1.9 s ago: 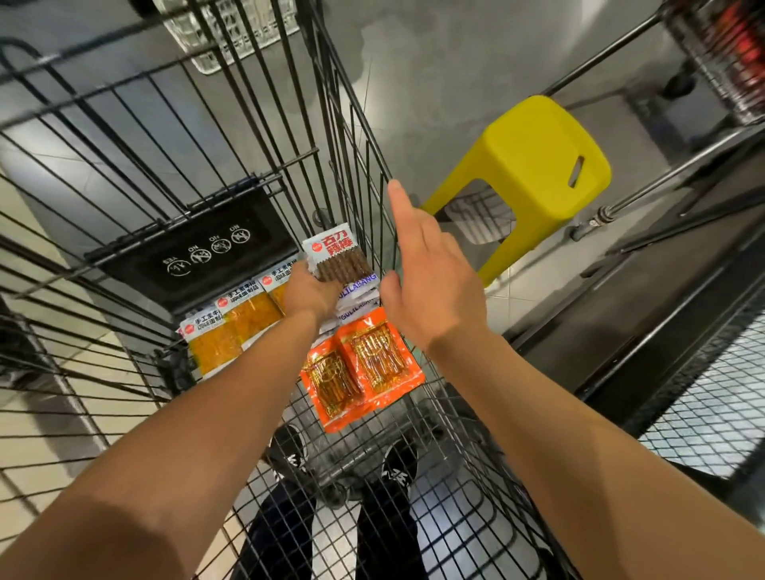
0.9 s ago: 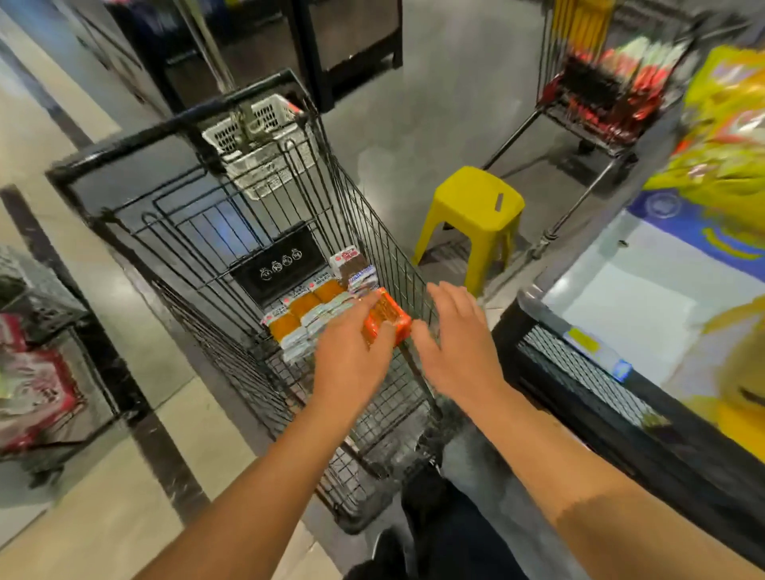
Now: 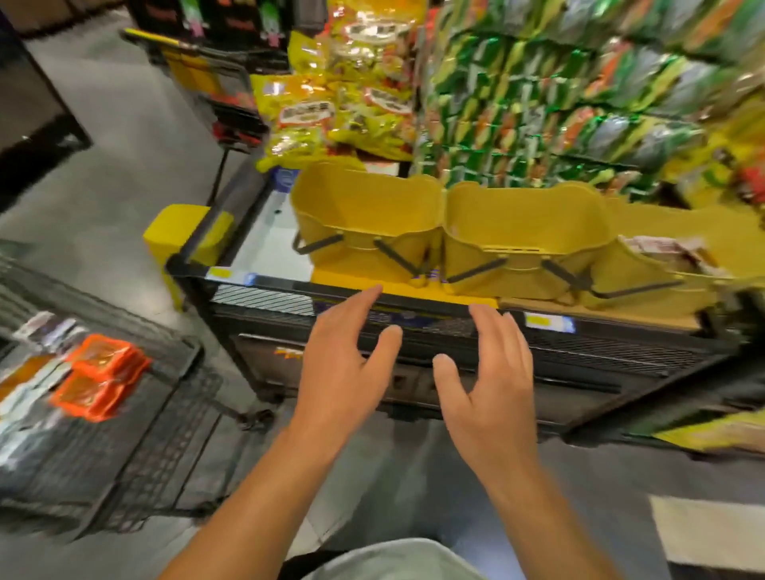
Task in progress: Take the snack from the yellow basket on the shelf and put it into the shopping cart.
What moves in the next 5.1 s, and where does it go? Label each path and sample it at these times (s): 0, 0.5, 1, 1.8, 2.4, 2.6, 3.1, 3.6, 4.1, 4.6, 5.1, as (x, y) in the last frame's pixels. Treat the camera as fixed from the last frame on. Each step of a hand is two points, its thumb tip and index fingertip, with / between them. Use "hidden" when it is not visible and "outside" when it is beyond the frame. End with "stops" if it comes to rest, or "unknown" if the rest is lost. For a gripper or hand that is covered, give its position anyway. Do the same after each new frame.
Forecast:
bunch of brown spicy stick snack packets: hidden hidden (666, 221) (602, 266) (656, 190) (600, 184) (452, 197) (430, 207) (517, 182) (654, 204) (662, 252)
bunch of amber snack packets with white ends: hidden hidden (452, 254) (452, 254) (452, 254) (452, 254) (452, 254) (464, 261) (569, 192) (733, 213) outside
left hand: (397, 324)/(381, 281) (606, 294)/(595, 255) (656, 217)/(643, 195) (629, 205)/(618, 186) (636, 181)/(622, 169) (593, 182)/(598, 173) (453, 184)/(445, 198) (425, 201)/(430, 205) (512, 174)/(518, 174) (657, 204)/(652, 196) (660, 250)/(646, 244)
right hand: (445, 352)/(472, 304) (650, 327)/(666, 294) (686, 245)/(711, 227) (605, 262)/(599, 244) (663, 175)/(667, 157) (601, 171)/(606, 155) (463, 232)/(466, 233) (466, 249)/(459, 253) (575, 171)/(562, 176) (727, 206)/(732, 195) outside

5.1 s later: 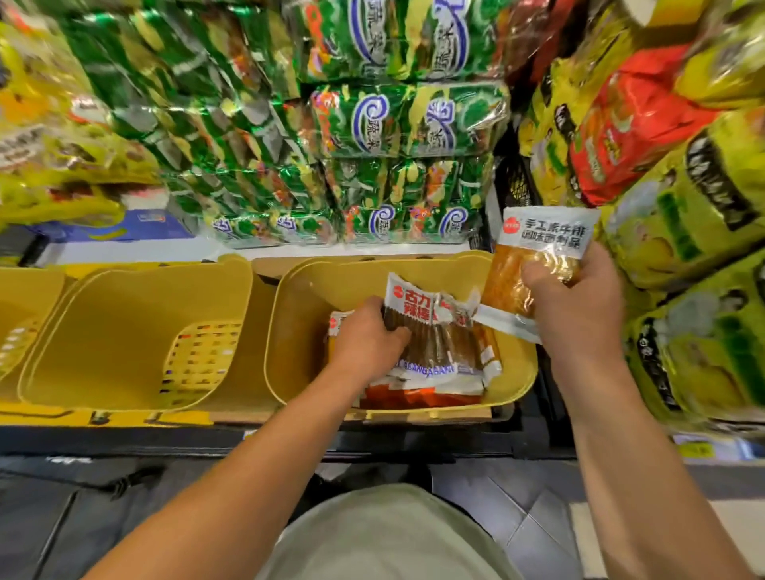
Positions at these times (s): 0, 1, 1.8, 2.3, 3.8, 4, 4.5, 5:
bunch of brown spicy stick snack packets: (412, 326) (430, 328) (441, 338) (401, 347) (199, 283) (172, 289) (192, 298) (196, 301)
bunch of amber snack packets with white ends: (532, 273) (538, 276) (526, 280) (511, 283) (358, 337) (340, 350) (337, 345) (352, 305)
left hand: (405, 327)/(395, 314) (423, 338)/(412, 308) (425, 343)/(421, 316) (382, 353)/(387, 328) (176, 282)/(167, 247) (149, 287)/(150, 259) (174, 293)/(176, 265) (171, 300)/(174, 262)
right hand: (530, 261)/(538, 243) (531, 268)/(537, 250) (521, 269)/(524, 248) (508, 271)/(513, 249) (346, 322)/(351, 308) (330, 352)/(346, 326) (319, 367)/(353, 326) (340, 302)/(351, 275)

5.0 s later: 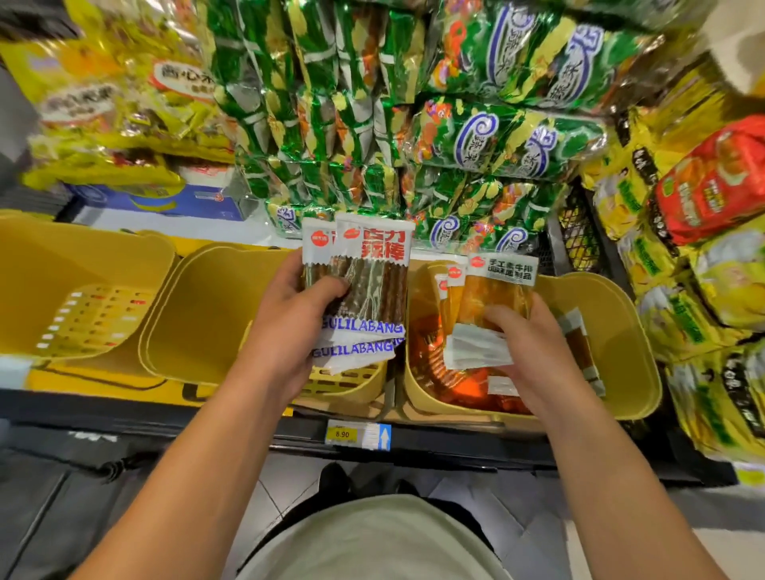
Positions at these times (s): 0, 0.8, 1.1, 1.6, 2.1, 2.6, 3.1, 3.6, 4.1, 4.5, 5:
bunch of brown spicy stick snack packets: (362, 289) outside outside outside outside outside outside outside outside outside outside
bunch of amber snack packets with white ends: (488, 311) (205, 525) outside outside outside outside outside outside outside outside outside
left hand: (342, 285)/(344, 249) outside outside outside outside outside outside outside outside outside outside
right hand: (481, 307)/(487, 282) (207, 543)/(166, 504) outside outside outside outside outside outside outside outside outside

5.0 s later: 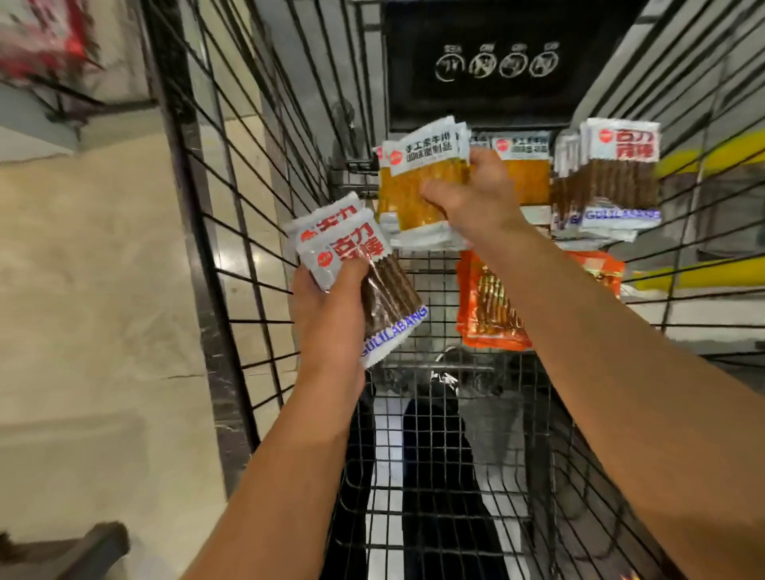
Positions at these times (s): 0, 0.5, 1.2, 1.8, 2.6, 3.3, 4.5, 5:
bunch of brown spicy stick snack packets: (365, 281) (368, 285) (377, 283) (472, 310) (529, 289) (541, 284) (644, 139) (626, 157)
bunch of amber snack packets with white ends: (424, 185) (404, 177) (408, 182) stops
left hand: (365, 258)/(347, 246) (367, 260)/(344, 248) (381, 264)/(359, 246) (495, 318)/(474, 266) (534, 302)/(538, 281) (548, 284)/(546, 263) (652, 124)/(629, 120) (648, 146)/(604, 140)
right hand: (419, 187)/(439, 162) (400, 168)/(441, 120) (414, 170)/(433, 132) (472, 272)/(481, 237) (552, 234)/(567, 235) (570, 247)/(576, 216) outside outside

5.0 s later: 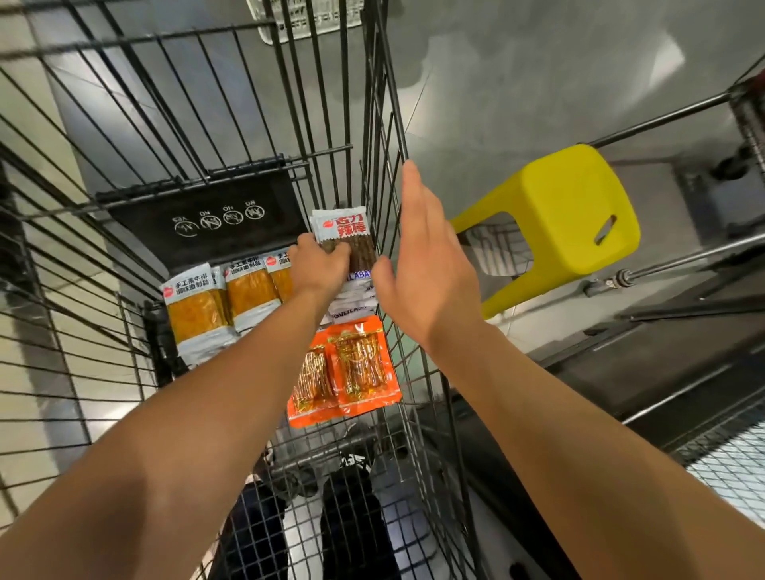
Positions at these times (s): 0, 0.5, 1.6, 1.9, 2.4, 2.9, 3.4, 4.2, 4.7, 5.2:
left hand: (344, 243)/(325, 243) (342, 250)/(320, 227) unknown
right hand: (382, 252)/(410, 155) (387, 260)/(419, 170) unknown

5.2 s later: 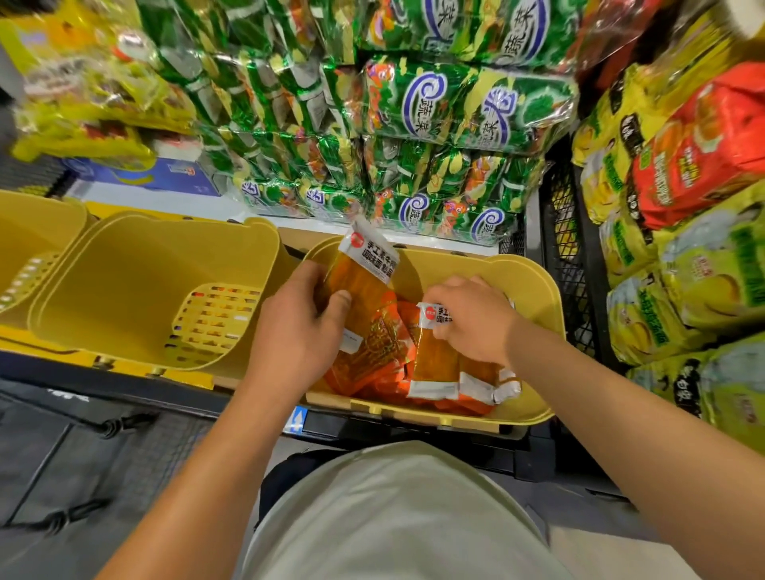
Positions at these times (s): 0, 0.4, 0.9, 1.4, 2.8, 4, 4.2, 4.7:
bunch of amber snack packets with white ends: (356, 287) (433, 308) (552, 315) (627, 335) (411, 327) (573, 309) (571, 307) (565, 310)
bright orange snack packet: (374, 347) (374, 347) (374, 347) (374, 347) hidden (370, 343) (371, 347) (395, 332)
left hand: (347, 286)/(336, 285) (417, 307)/(418, 295) (540, 332)/(538, 297) (482, 338)/(465, 333) (394, 321)/(396, 288) (389, 332)/(401, 294) (386, 360)/(387, 303) (410, 319)/(410, 301)
right hand: (430, 327)/(422, 303) (449, 289)/(447, 269) (562, 306)/(560, 280) (647, 319)/(656, 302) (465, 300)/(464, 284) (575, 284)/(607, 271) (567, 289)/(595, 269) (562, 289)/(584, 264)

